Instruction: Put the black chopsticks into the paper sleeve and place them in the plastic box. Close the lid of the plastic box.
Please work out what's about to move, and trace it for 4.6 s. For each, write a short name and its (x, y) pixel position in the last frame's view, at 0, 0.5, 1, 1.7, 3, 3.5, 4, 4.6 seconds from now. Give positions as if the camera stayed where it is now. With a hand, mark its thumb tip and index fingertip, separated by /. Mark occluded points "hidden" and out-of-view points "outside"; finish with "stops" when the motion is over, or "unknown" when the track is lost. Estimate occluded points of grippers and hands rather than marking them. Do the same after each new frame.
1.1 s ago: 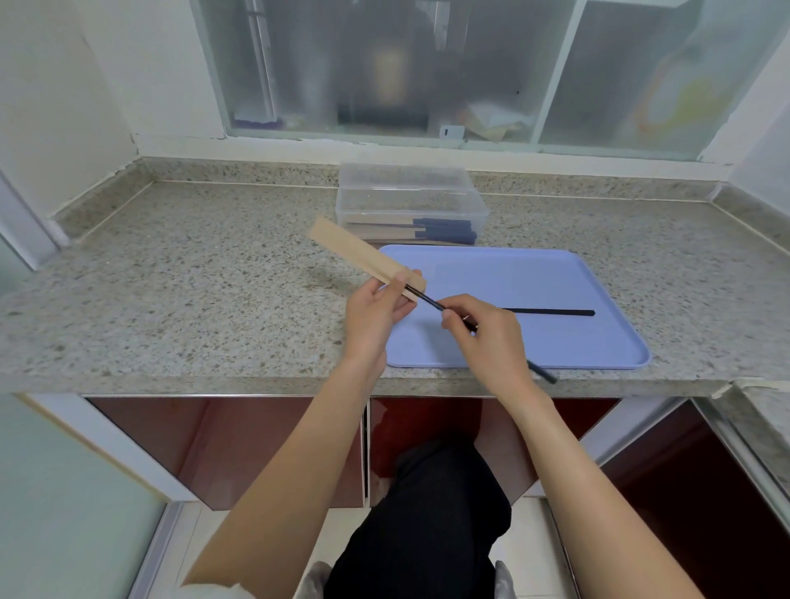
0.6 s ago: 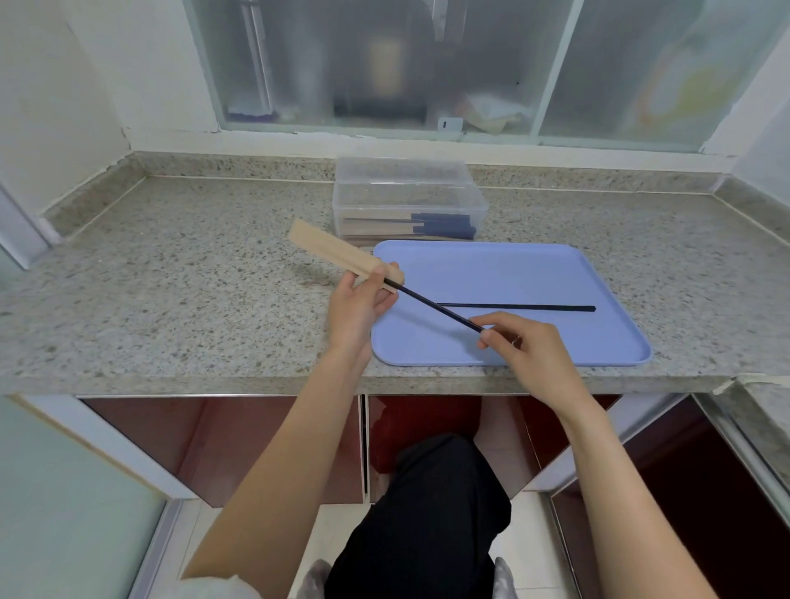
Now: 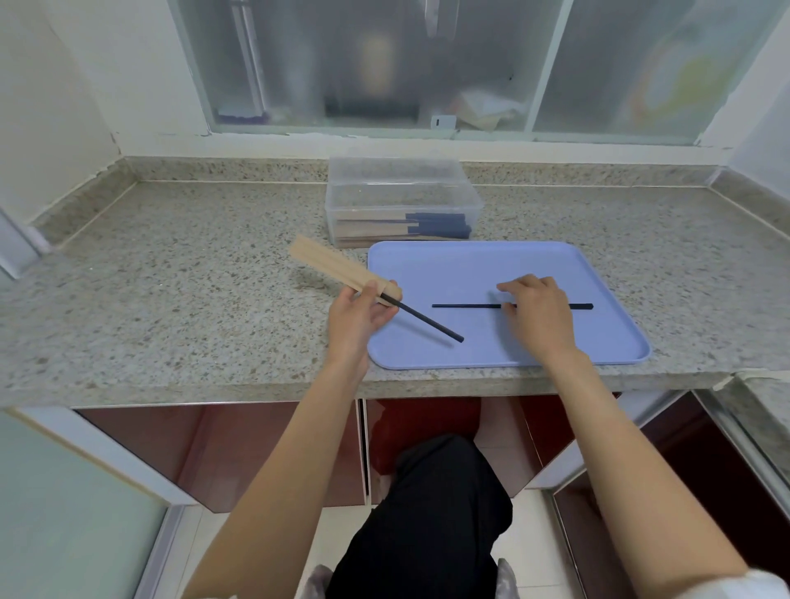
brown paper sleeve: (344, 269) (330, 266) (336, 269) (316, 281) (385, 185) (374, 209) (374, 209) hidden
black chopstick: (390, 300) (380, 293) (385, 292) (370, 287) (428, 183) (412, 212) (412, 212) hidden
black chopstick: (511, 306) (481, 283) (466, 308) (407, 285) (430, 180) (418, 213) (418, 213) hidden
clear plastic box lid: (396, 173) (396, 173) (396, 173) (396, 173) (396, 173) (396, 173) (397, 154) (402, 185)
left hand: (373, 282)/(379, 276) (360, 277)/(364, 269) (369, 275)/(377, 271) (348, 278)/(353, 273) (357, 185)/(356, 177) (349, 169)/(353, 166) (336, 124)/(322, 128) (374, 199)/(369, 187)
right hand: (512, 301)/(503, 286) (483, 284)/(477, 285) (445, 301)/(440, 299) (443, 315)/(502, 268) (492, 171)/(496, 166) (467, 178)/(467, 186) (474, 126)/(472, 135) (469, 195)/(459, 188)

